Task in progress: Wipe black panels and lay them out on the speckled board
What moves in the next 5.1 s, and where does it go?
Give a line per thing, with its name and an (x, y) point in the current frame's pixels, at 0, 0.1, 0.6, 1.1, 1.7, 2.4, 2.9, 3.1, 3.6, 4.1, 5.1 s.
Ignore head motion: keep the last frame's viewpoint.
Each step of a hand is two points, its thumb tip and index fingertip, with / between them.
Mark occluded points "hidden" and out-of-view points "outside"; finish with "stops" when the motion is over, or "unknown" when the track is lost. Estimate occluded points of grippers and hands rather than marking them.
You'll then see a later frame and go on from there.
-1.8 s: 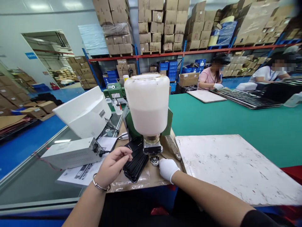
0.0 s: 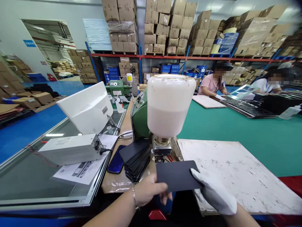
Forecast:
black rectangular panel: (178, 176) (186, 172) (143, 169) (154, 189) (144, 189) (177, 179) (151, 168) (127, 174) (154, 194) (162, 188) (188, 151)
left hand: (166, 178)/(174, 187) (176, 180)/(176, 178) (131, 173)/(129, 178) (146, 181)/(144, 168) (139, 168)/(141, 162) (164, 189)/(164, 191) (135, 164)/(136, 170) (109, 172)/(110, 182) (154, 181)/(150, 190) (141, 163)/(153, 166) (141, 169)/(146, 166)

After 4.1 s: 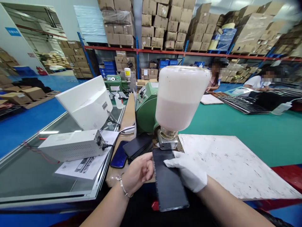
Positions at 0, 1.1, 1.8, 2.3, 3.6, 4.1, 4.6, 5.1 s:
black rectangular panel: (169, 178) (189, 145) stops
black rectangular panel: hidden (142, 142) (144, 144) (141, 146) (194, 169) (172, 160) (145, 169) (190, 177)
black rectangular panel: hidden hidden hidden hidden (163, 192) (141, 189) (130, 215) (166, 179)
left hand: (149, 156)/(160, 158) (148, 161)/(152, 159) (143, 146)/(139, 143) (142, 159)/(137, 153) (180, 170)/(183, 174) (158, 160)/(160, 165) (142, 177)/(138, 197) (180, 161)/(182, 161)
right hand: (165, 164)/(161, 161) (190, 130)/(193, 127) (171, 192)/(166, 187) (167, 187)/(164, 184) (209, 163)/(205, 157) (186, 156)/(184, 164) (164, 169)/(160, 175) (195, 159)/(181, 157)

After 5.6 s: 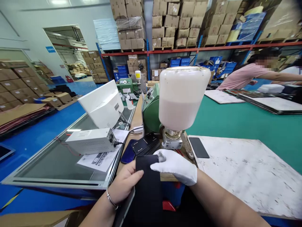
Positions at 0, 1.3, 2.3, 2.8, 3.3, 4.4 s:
black rectangular panel: (147, 189) (139, 167) (163, 176) (188, 171) (215, 145) (213, 147)
black rectangular panel: (125, 208) hidden (120, 190) (138, 195) (157, 187) (172, 181)
left hand: (145, 171)/(149, 167) (122, 165)/(126, 169) (141, 155)/(158, 153) (151, 172)/(162, 175) (152, 176)/(165, 177) (176, 202)/(173, 165)
right hand: (151, 171)/(154, 166) (152, 163)/(149, 160) (163, 165)/(159, 160) (186, 169)/(180, 161) (212, 132)/(213, 132) (181, 173)/(169, 170)

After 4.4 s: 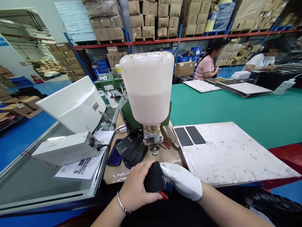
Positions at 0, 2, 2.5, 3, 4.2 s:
black rectangular panel: (155, 178) (123, 169) (172, 176) (126, 184) (131, 184)
black rectangular panel: hidden hidden (148, 179) (97, 203) (105, 210)
right hand: (162, 168)/(152, 168) (135, 159)/(131, 167) (183, 154)/(172, 155) (129, 160)/(123, 166) (132, 167)/(133, 167)

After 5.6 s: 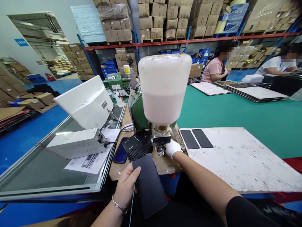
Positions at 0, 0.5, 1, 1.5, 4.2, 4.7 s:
black rectangular panel: (149, 186) (146, 177) (145, 181) (145, 182) hidden (164, 179)
black rectangular panel: (132, 208) (135, 210) (138, 221) (138, 219) hidden (137, 217)
metal tweezers with sponge tip: (174, 155) (179, 166) (166, 170) (166, 170) (169, 151) (169, 151)
left hand: (142, 166)/(144, 160) (137, 169)/(142, 162) (139, 181)/(142, 166) (139, 181)/(142, 167) unknown
right hand: (161, 143)/(163, 144) (180, 168)/(183, 173) (170, 178)/(168, 179) (168, 178)/(168, 179) (176, 168)/(164, 160) (172, 174)/(174, 170)

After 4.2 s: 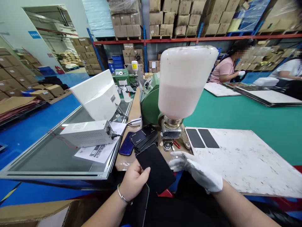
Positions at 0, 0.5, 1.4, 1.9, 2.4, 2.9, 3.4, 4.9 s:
black rectangular panel: hidden (171, 172) (153, 149) (156, 177) (189, 163) (155, 166) (218, 151) (161, 161)
black rectangular panel: hidden (145, 203) (132, 201) (123, 199) (147, 167) (116, 182) hidden hidden
right hand: (185, 161)/(172, 154) (179, 167)/(181, 164) (164, 146)/(160, 146) (161, 174)/(158, 156) (185, 150)/(180, 148) (153, 157)/(147, 152) (217, 146)/(209, 138) unknown

